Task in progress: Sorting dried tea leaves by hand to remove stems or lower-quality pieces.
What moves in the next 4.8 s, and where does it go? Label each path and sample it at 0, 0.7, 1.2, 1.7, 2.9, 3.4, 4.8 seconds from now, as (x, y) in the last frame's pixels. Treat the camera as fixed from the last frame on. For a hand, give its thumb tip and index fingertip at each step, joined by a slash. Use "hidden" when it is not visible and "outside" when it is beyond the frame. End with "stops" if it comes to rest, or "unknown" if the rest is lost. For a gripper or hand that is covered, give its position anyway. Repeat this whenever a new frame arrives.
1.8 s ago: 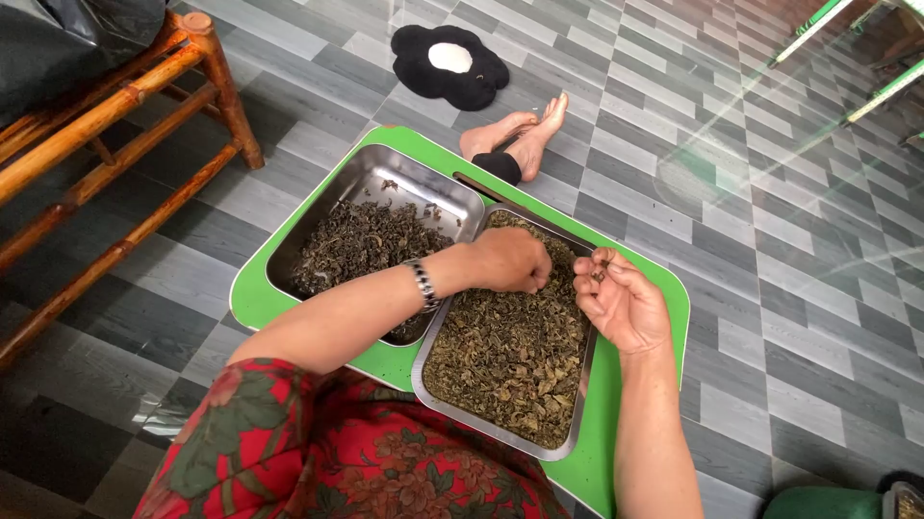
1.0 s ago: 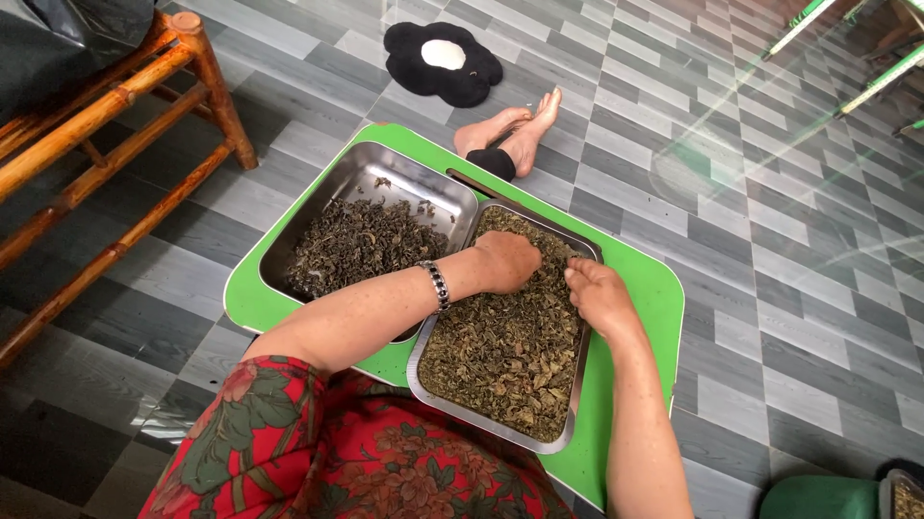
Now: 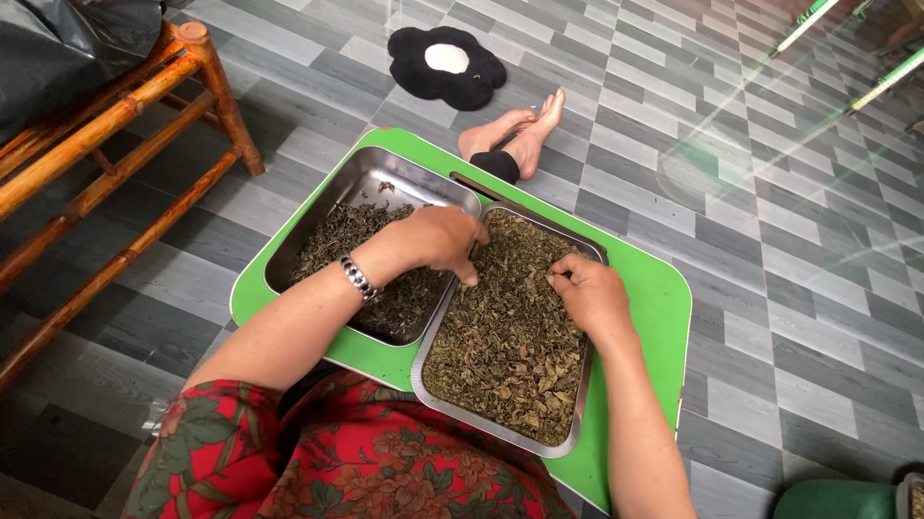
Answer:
left hand: (475, 277)/(477, 247) (515, 276)/(520, 265) (498, 291)/(498, 281) (478, 316)/(472, 307) (467, 343)/(463, 333) (506, 313)/(510, 310) (509, 237)/(518, 242)
right hand: (552, 287)/(550, 277) (572, 273)/(562, 280) (553, 287)/(555, 278) (555, 290)/(548, 273) (515, 303)/(501, 277) (576, 266)/(557, 260) (590, 288)/(582, 279)

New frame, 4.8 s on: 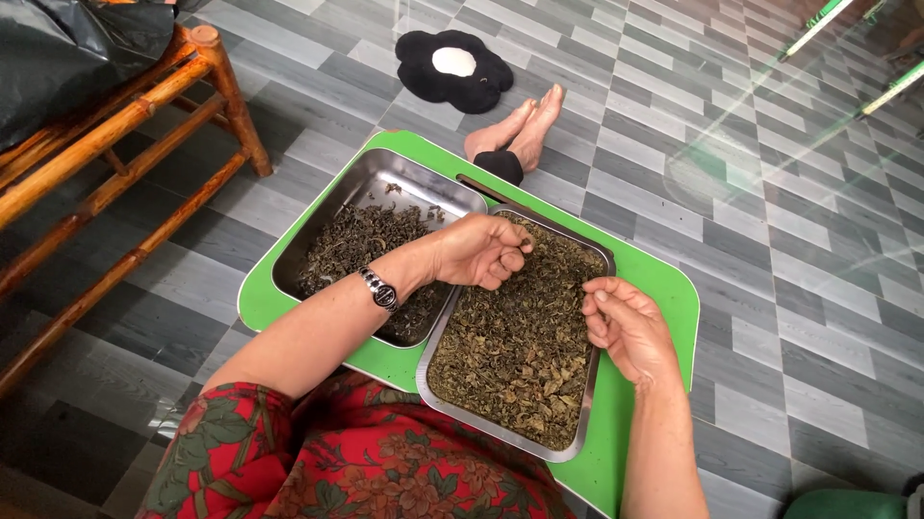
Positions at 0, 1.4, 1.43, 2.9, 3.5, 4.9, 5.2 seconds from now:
left hand: (517, 241)/(526, 246) (557, 310)/(542, 317) (561, 316)/(544, 319) (549, 299)/(557, 306) (538, 292)/(542, 293) (473, 270)/(482, 256) (480, 275)/(490, 262)
right hand: (598, 293)/(591, 283) (593, 307)/(586, 308) (592, 306)/(586, 307) (588, 307)/(582, 307) (585, 309)/(578, 308) (551, 315)/(542, 304) (556, 314)/(553, 300)

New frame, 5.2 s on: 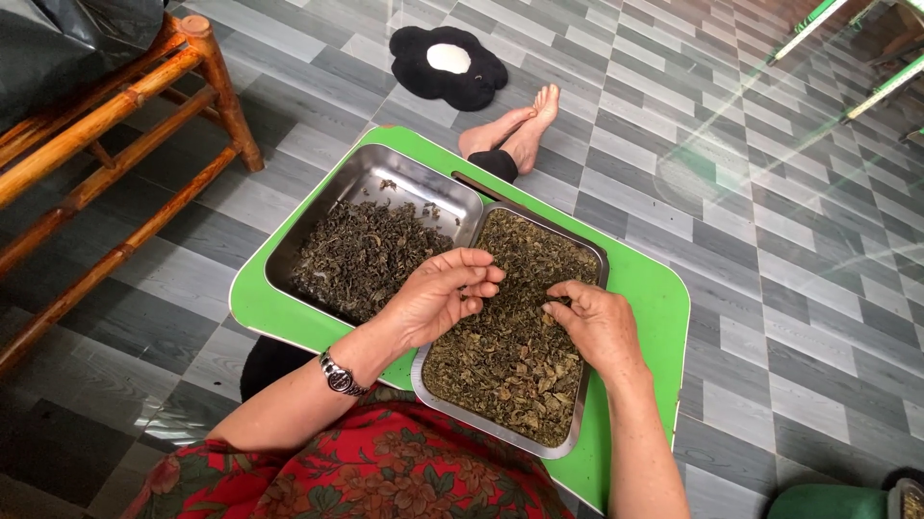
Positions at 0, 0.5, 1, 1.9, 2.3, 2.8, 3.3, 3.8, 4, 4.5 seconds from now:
small bunch of dark tea stems: (462, 293) hidden hidden hidden hidden (498, 262) hidden hidden hidden hidden
left hand: (478, 271)/(489, 257) (523, 303)/(530, 307) (508, 282)/(508, 290) (544, 286)/(537, 291) (538, 241)/(544, 263) (519, 239)/(533, 239) (518, 300)/(516, 299) (524, 264)/(513, 267) (521, 292)/(520, 291) (532, 290)/(528, 291)
right hand: (553, 310)/(550, 297) (611, 280)/(594, 282) (616, 297)/(614, 284) (609, 293)/(600, 281) (564, 304)/(548, 300) (546, 299)/(535, 298) (583, 288)/(563, 286) (587, 292)/(568, 292) (585, 292)/(568, 291) (579, 298)/(567, 294)

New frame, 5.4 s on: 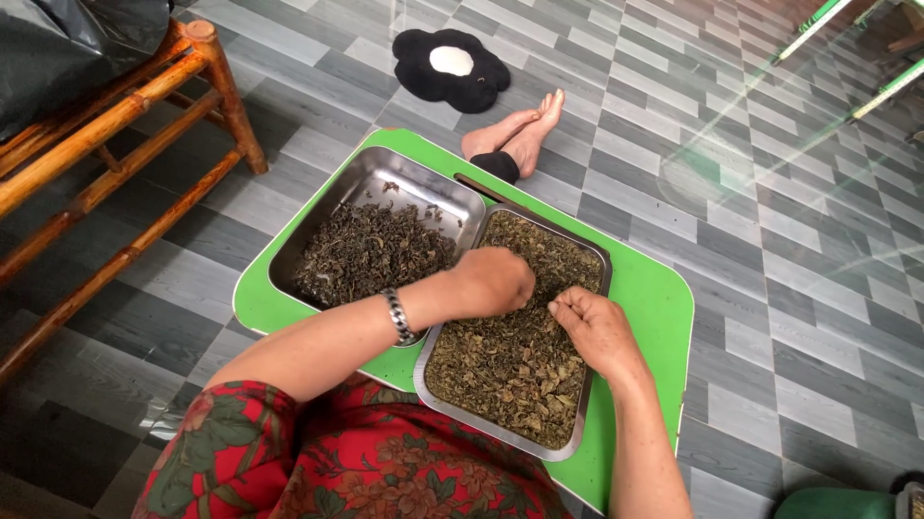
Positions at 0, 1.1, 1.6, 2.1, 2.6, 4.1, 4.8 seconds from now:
left hand: (522, 294)/(517, 299) (515, 275)/(524, 283) (516, 272)/(522, 282) (490, 259)/(496, 251) (485, 271)/(497, 258) (534, 337)/(537, 336) (548, 266)/(556, 276)
right hand: (561, 308)/(554, 317) (555, 305)/(543, 302) (571, 295)/(558, 304) (589, 293)/(583, 298) (523, 338)/(513, 332) (566, 296)/(567, 284) (569, 348)/(563, 367)

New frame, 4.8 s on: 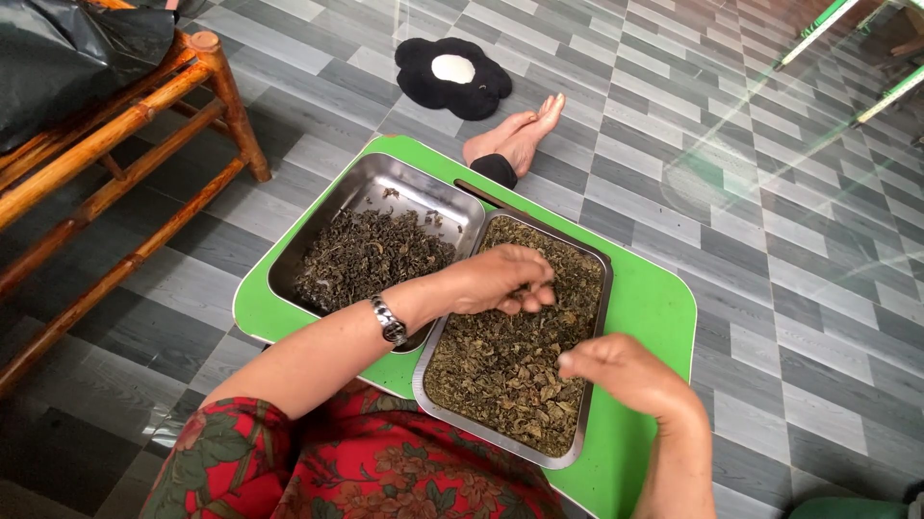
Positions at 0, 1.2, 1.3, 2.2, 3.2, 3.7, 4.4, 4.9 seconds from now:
left hand: (546, 273)/(554, 283) (550, 359)/(537, 368) (548, 361)/(535, 366) (525, 302)/(529, 310) (382, 210)/(408, 207) (450, 266)/(467, 260) (497, 353)/(504, 357) (482, 325)/(486, 329)
right hand: (569, 355)/(563, 374) (584, 315)/(569, 318) (583, 310)/(570, 314) (579, 316)/(567, 331) (489, 262)/(487, 250) (540, 302)/(542, 301) (524, 308)/(533, 311) (557, 312)/(552, 317)

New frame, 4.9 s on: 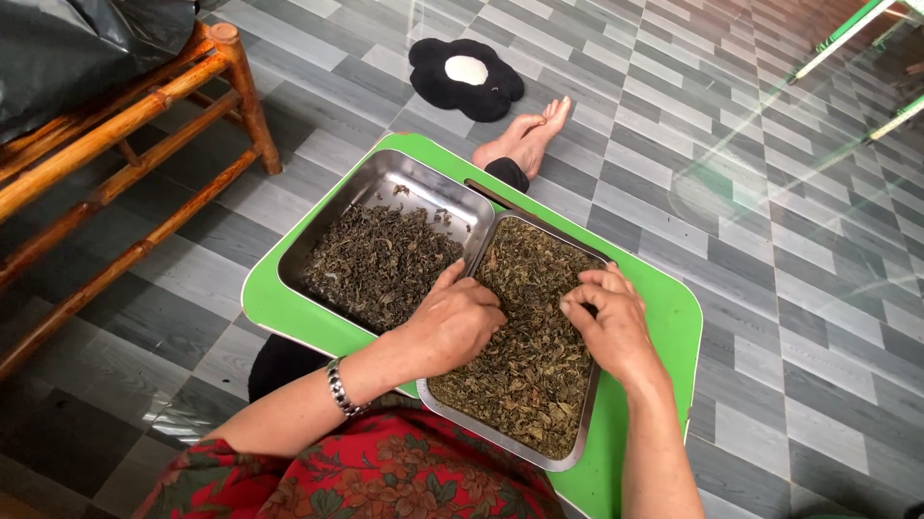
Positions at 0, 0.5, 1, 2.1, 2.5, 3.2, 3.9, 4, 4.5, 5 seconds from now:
left hand: (493, 322)/(497, 326) (493, 325)/(495, 329) (506, 292)/(504, 301) (540, 290)/(545, 298) (542, 273)/(544, 283) (549, 260)/(554, 259) (541, 252)/(552, 243) (538, 257)/(554, 246) stops
right hand: (568, 312)/(563, 317) (592, 337)/(565, 347) (554, 305)/(550, 300) (628, 293)/(630, 279) (573, 300)/(569, 298) (545, 315)/(536, 304) (532, 337)/(523, 326) (531, 334)/(523, 329) (563, 300)/(555, 309) (578, 287)/(565, 293)

